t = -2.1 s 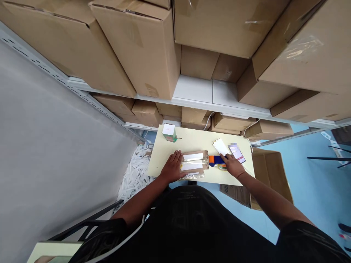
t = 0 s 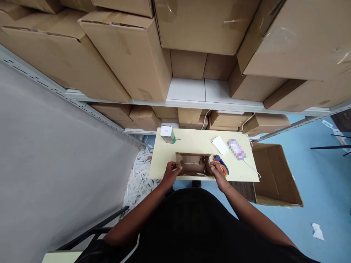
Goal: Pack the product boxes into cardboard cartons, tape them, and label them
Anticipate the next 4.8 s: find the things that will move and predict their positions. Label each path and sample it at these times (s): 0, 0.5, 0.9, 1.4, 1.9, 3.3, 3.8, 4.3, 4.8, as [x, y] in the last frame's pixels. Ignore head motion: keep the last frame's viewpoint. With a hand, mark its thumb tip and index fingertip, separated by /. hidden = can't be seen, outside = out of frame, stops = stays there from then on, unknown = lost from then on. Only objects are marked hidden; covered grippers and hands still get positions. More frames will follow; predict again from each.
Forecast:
small brown cardboard carton: [194, 165] [193, 162] [193, 163] [189, 175] outside outside outside outside outside
left hand: [179, 166]/[177, 164] [178, 166]/[177, 160] [180, 167]/[179, 164] [176, 194]/[172, 186] outside outside unknown
right hand: [210, 168]/[209, 164] [210, 166]/[209, 163] [209, 167]/[208, 164] [205, 167]/[202, 162] unknown

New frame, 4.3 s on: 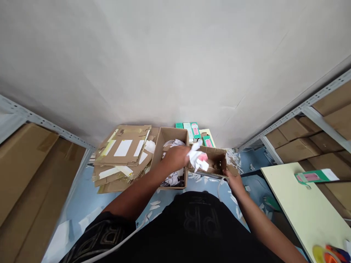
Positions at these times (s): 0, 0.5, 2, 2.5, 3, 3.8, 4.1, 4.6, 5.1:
small brown cardboard carton: [211, 162] [230, 173] [321, 192] [321, 192] [321, 192] [321, 192] [321, 192] [320, 191] [317, 192]
green product box: [315, 176] [315, 176] [325, 168] [320, 168] outside [340, 190] [343, 187] stops
crumpled white packing paper: [197, 158] [229, 173] [330, 184] [330, 184] [330, 184] [330, 184] [330, 184] [330, 184] hidden
left hand: [187, 155]/[188, 154] [223, 169]/[226, 163] [333, 169]/[326, 164] [324, 167]/[320, 160] [343, 151]/[332, 146] [313, 177]/[309, 177] [312, 171]/[310, 167] [303, 182]/[311, 181] [312, 178]/[322, 176]
right hand: [224, 170]/[224, 169] [249, 187]/[247, 186] outside/[338, 222] outside/[343, 232] outside [338, 207]/[332, 207] [346, 221]/[341, 223] [331, 209]/[325, 208] [329, 207]/[329, 214]

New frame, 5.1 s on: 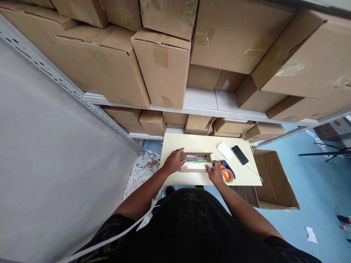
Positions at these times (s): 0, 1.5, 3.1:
blue and orange tape dispenser: [227, 172] [214, 153] [222, 171]
left hand: [184, 161]/[185, 150] [191, 153]/[192, 159] [191, 176]/[191, 175]
right hand: [207, 164]/[211, 164] [219, 157]/[218, 147] [207, 159]/[209, 162]

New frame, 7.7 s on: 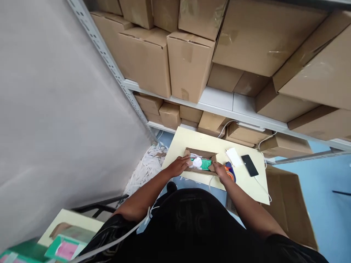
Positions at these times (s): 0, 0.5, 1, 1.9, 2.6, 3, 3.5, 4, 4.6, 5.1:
blue and orange tape dispenser: [230, 172] [230, 172] [230, 172] [226, 162] [201, 154] [200, 154] [200, 158] [200, 157] [229, 160] [222, 164]
left hand: [188, 163]/[192, 159] [185, 154]/[189, 157] [191, 157]/[192, 153] [194, 149]/[195, 153] [192, 148]/[196, 152] [188, 151]/[190, 153] [183, 154]/[185, 156] [192, 163]/[192, 150] [195, 166]/[193, 150] [194, 166]/[193, 150]
right hand: [213, 161]/[210, 164] [213, 166]/[214, 163] [209, 163]/[213, 164] [231, 164]/[232, 158] [211, 160]/[207, 146] [211, 160]/[206, 146] [212, 161]/[205, 150] [211, 162]/[205, 150] [243, 165]/[235, 154] [230, 167]/[225, 159]

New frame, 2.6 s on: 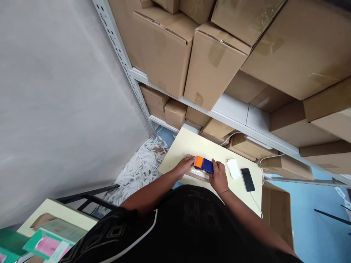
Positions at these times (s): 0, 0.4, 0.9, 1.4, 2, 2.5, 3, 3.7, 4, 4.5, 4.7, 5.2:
small brown cardboard carton: [199, 170] [198, 170] [197, 168] [200, 170] [202, 169] [202, 168] [202, 168] [199, 168] [199, 171] [197, 170] [206, 170] [202, 167]
blue and orange tape dispenser: [204, 165] [203, 165] [202, 169] [202, 168] [231, 176] [222, 177] [221, 185] [226, 182] [226, 182] [222, 182] [224, 179] [224, 189]
left hand: [196, 158]/[198, 161] [190, 159]/[192, 161] [183, 159]/[185, 161] [192, 173]/[194, 159] [194, 175]/[195, 158] [194, 175]/[195, 158] [195, 175]/[196, 158] [190, 175]/[186, 158] [190, 158]/[185, 163] [188, 159]/[180, 161] [210, 167]/[204, 169] [221, 176]/[217, 179]
right hand: [213, 173]/[212, 158] [213, 173]/[211, 158] [213, 174]/[209, 161] [212, 174]/[208, 161] [244, 183]/[237, 170] [229, 180]/[225, 171] [228, 188]/[226, 180] [212, 187]/[215, 174] [210, 168]/[210, 170] [223, 183]/[225, 180] [226, 181]/[226, 178] [228, 194]/[228, 185]

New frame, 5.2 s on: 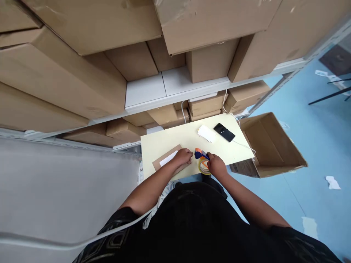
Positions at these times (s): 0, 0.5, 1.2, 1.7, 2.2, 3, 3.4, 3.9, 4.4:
small brown cardboard carton: [171, 160] [171, 159] [169, 164] [168, 165] [171, 160] [176, 159] [173, 159] [175, 154] [170, 155]
blue and orange tape dispenser: [203, 161] [199, 176] [189, 175] [186, 160] [193, 168] [194, 175] [189, 152] [193, 181] [195, 153]
left hand: [193, 153]/[192, 158] [191, 155]/[191, 152] [161, 168]/[162, 155] [171, 183]/[167, 164] [180, 178]/[172, 162] [179, 173]/[170, 158] [179, 176]/[175, 158] [186, 171]/[177, 155] [179, 165]/[175, 151]
right hand: [210, 162]/[208, 154] [206, 179]/[206, 174] [195, 180]/[194, 175] [192, 164]/[191, 157] [196, 171]/[197, 166] [199, 178]/[198, 171] [195, 156]/[194, 150] [197, 181]/[196, 175] [200, 158]/[199, 152]

